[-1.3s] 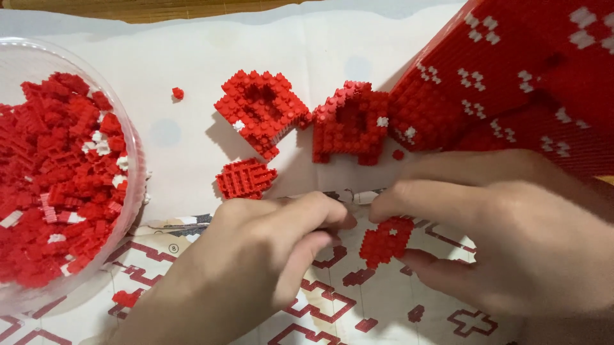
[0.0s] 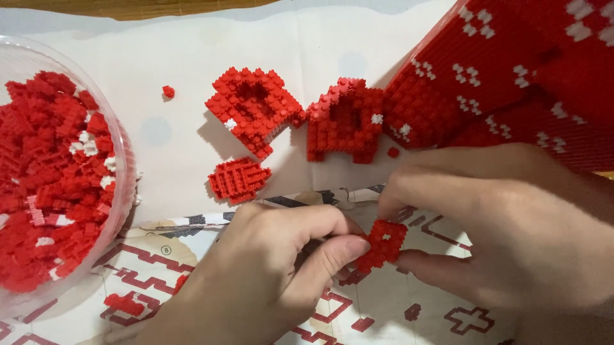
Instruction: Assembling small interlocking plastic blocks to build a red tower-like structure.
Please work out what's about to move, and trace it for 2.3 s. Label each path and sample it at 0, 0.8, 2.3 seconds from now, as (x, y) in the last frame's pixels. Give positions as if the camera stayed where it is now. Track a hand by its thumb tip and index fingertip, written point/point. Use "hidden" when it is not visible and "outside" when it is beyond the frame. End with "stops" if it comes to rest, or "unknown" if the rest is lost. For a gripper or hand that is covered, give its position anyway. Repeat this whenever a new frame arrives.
small flat red block assembly: (382, 245) (385, 230) (357, 167)
left hand: (358, 242)/(339, 267) (303, 226)/(325, 201) (328, 326)/(320, 336)
right hand: (406, 261)/(390, 227) (390, 243)/(386, 213) (371, 172)/(337, 161)

